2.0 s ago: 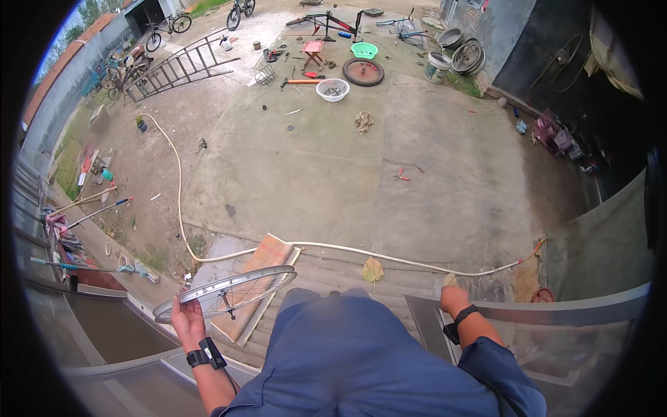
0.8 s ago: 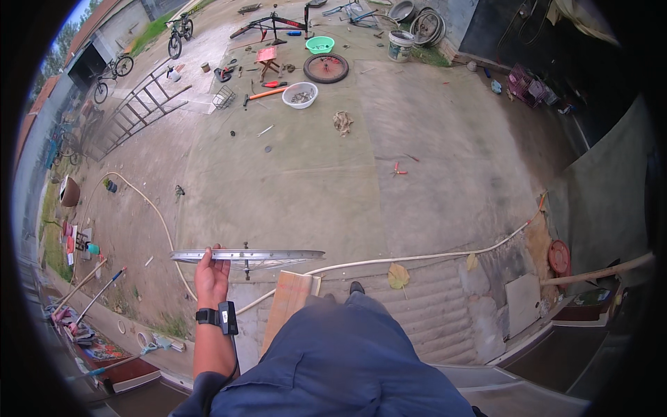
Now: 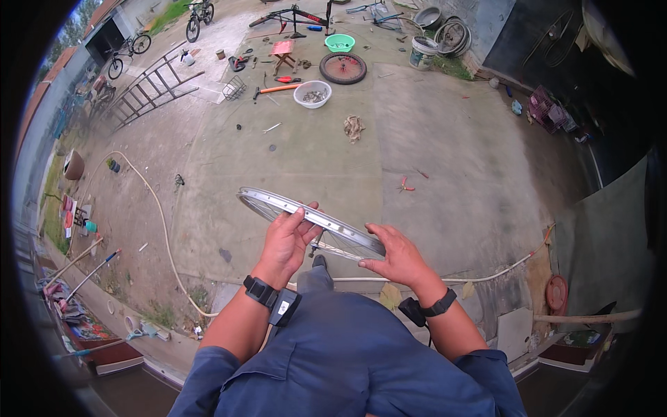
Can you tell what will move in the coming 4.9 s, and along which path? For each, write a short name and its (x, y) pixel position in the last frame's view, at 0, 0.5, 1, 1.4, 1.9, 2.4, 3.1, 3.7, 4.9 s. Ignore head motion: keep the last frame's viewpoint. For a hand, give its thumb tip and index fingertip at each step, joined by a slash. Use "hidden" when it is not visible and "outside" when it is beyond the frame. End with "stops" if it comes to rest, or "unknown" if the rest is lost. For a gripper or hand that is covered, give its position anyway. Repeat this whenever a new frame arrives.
silver spoked bicycle wheel without tire: (315, 229) (363, 187) (389, 137) (365, 97) (342, 67) (331, 45) (328, 15) (336, 8) (353, 6)
left hand: (300, 209)/(306, 205) (269, 177)/(268, 179) (255, 149)/(251, 158) (251, 126)/(247, 135) (241, 78)/(237, 85) (242, 67)/(239, 75) (245, 42)/(242, 48) (265, 31)/(262, 37) (336, 8)/(340, 10)
right hand: (367, 258)/(374, 228) (390, 186)/(400, 189) (400, 132)/(408, 137) (382, 93)/(387, 98) (358, 59)/(362, 65) (345, 38)/(347, 43) (340, 8)/(341, 13) (348, 1)/(348, 4) outside/(346, 1)

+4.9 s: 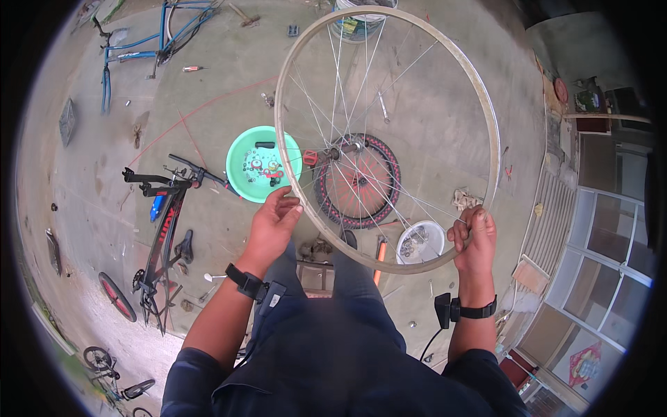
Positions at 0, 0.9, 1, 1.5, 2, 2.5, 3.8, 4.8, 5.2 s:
silver spoked bicycle wheel without tire: (349, 144) (354, 172) (353, 173) (340, 197) (338, 215) (337, 216) (333, 214) (335, 217) (337, 220)
small dark axle nut: hidden (327, 180) (327, 180) hidden hidden hidden hidden hidden (313, 198)
left hand: (299, 210)/(289, 188) (329, 187)/(325, 180) (327, 186)/(323, 179) (316, 191)/(314, 194) (322, 210)/(316, 204) (320, 204)/(312, 197) stops
right hand: (481, 209)/(471, 221) (421, 223)/(417, 228) (419, 224)/(415, 228) (409, 251)/(405, 246) (409, 274)/(406, 270) (409, 273)/(404, 269) (409, 273)/(405, 268) (406, 275)/(403, 268) (403, 271)/(399, 269)

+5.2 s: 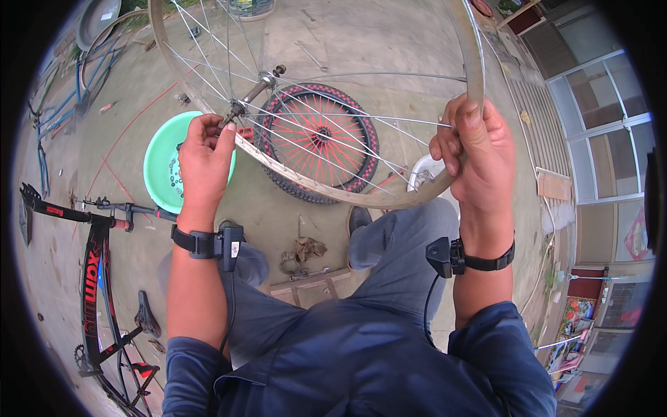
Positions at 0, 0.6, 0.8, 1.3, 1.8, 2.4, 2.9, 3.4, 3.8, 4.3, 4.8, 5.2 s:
silver spoked bicycle wheel without tire: (255, 92) (267, 115) (268, 127) (262, 145) (277, 163) (280, 163) (284, 159) (287, 158) (390, 146) (350, 105) (342, 104) (337, 110)
small dark axle nut: (224, 123) hidden hidden hidden hidden hidden hidden hidden hidden (249, 200) hidden hidden
small dark metal washer: hidden hidden hidden hidden hidden hidden hidden hidden hidden (251, 218) (247, 229) (277, 229)
left hand: (228, 123)/(223, 122) (202, 141)/(211, 144) (207, 157)/(214, 153) (203, 174)/(206, 166) (217, 191)/(212, 184) (209, 192)/(213, 186) (206, 185)/(209, 185) (209, 183)/(210, 185) (216, 193)/(217, 189) (227, 193)/(249, 187) (238, 203)/(249, 207) (260, 221)/(262, 225)
right hand: (466, 95)/(451, 123) (372, 165)/(388, 165) (365, 184)/(380, 175) (359, 205)/(369, 189) (367, 222)/(373, 203) (377, 225)/(378, 210) (381, 216)/(379, 204) (383, 204)/(384, 194) (413, 184)/(410, 178) (459, 157)/(447, 164) (459, 153)/(448, 158) (455, 153)/(445, 160)

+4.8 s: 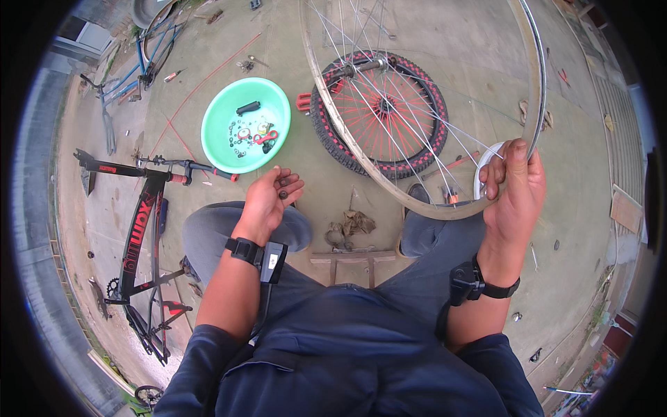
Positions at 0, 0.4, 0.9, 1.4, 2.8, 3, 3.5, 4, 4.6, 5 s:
silver spoked bicycle wheel without tire: (367, 66) (359, 73) (346, 81) (305, 105) (321, 151) (325, 152) (326, 147) (327, 148) (329, 154) (324, 162)
small dark axle nut: hidden hidden hidden (286, 127) hidden (309, 168) (307, 163) hidden hidden hidden
small dark metal washer: (283, 195) (294, 155) stops
left hand: (277, 168)/(289, 173) (304, 189)/(307, 192) (304, 175)/(300, 170) (295, 135)/(286, 125) (308, 163)/(312, 167) (317, 166)/(316, 167) (316, 166)/(310, 163) (316, 167)/(311, 163) (317, 164)/(320, 168) (313, 166)/(318, 172)
right hand: (518, 141)/(505, 146) (512, 140)/(500, 148) (503, 146)/(493, 155) (482, 178)/(472, 182) (438, 252)/(440, 244) (446, 250)/(446, 243) (451, 243)/(450, 238) (448, 239)/(448, 231) (423, 254)/(426, 247) (358, 251)/(365, 241)

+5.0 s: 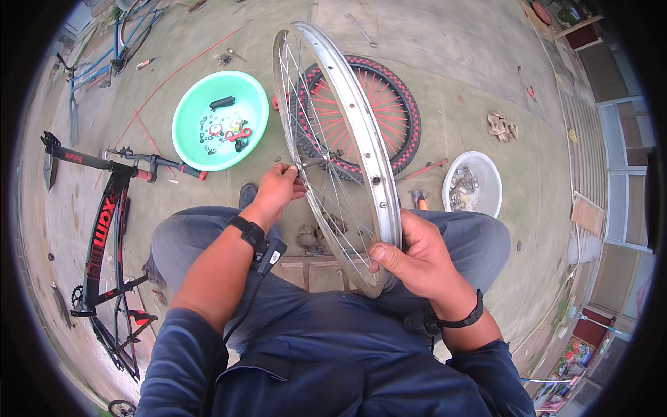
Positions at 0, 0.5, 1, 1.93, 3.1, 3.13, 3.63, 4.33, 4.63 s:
right hand: (371, 249)/(372, 239) (350, 158)/(342, 156) (335, 152)/(328, 150) (329, 137)/(329, 146) (327, 145)/(325, 148) (327, 145)/(325, 148) (325, 147)/(324, 151) (333, 148)/(329, 151) (332, 150)/(329, 151)

